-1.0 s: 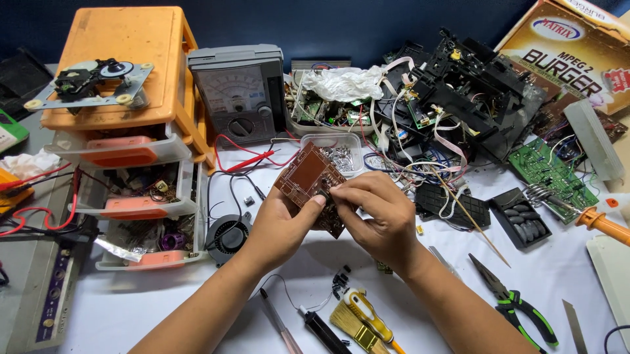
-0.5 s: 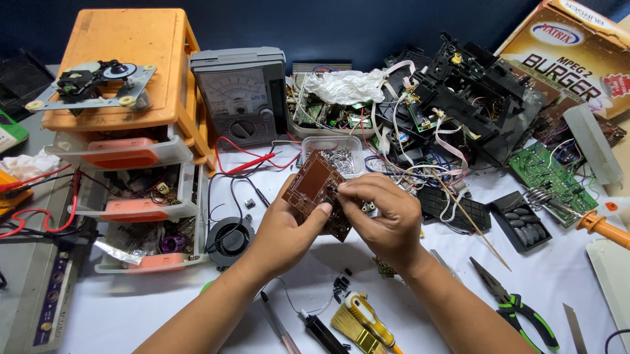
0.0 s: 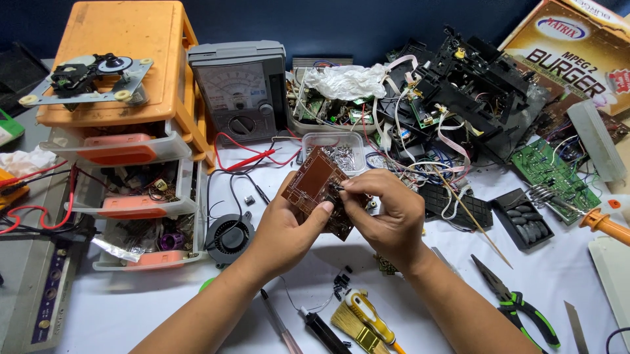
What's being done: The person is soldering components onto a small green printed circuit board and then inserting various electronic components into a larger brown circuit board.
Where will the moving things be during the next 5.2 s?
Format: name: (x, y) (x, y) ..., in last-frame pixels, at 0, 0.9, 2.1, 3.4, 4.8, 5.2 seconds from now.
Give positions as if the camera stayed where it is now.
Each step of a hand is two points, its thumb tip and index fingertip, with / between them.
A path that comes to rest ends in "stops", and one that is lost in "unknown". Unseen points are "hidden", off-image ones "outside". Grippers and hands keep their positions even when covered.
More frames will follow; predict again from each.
brown circuit board: (321, 191) (321, 190) (320, 190) (322, 192) (305, 177) (305, 178)
left hand: (327, 201)/(325, 178) (328, 206)/(320, 199) (325, 200)/(318, 194) (326, 209)/(323, 204) (303, 179)/(297, 156) (304, 180)/(298, 155)
right hand: (341, 190)/(345, 190) (340, 193)/(345, 197) (337, 189)/(339, 184) (337, 191)/(338, 191) (353, 278)/(344, 276) (354, 277)/(348, 277)

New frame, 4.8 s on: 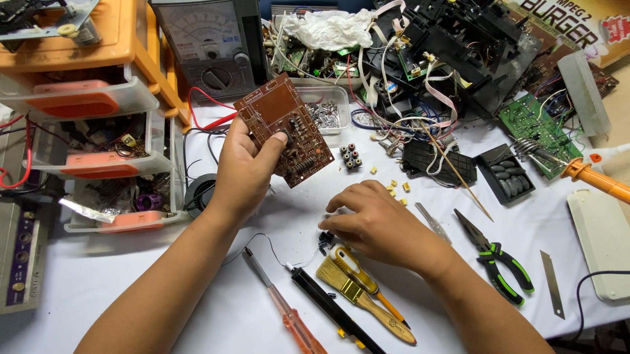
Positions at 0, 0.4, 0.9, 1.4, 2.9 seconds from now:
left hand: (284, 131)/(276, 107) (284, 132)/(278, 106) (284, 131)/(278, 108) (286, 131)/(280, 109) (288, 144)/(280, 116)
right hand: (338, 233)/(329, 232) (339, 233)/(332, 233) (343, 231)/(339, 234) (334, 233)/(332, 228) (330, 134)/(327, 124)

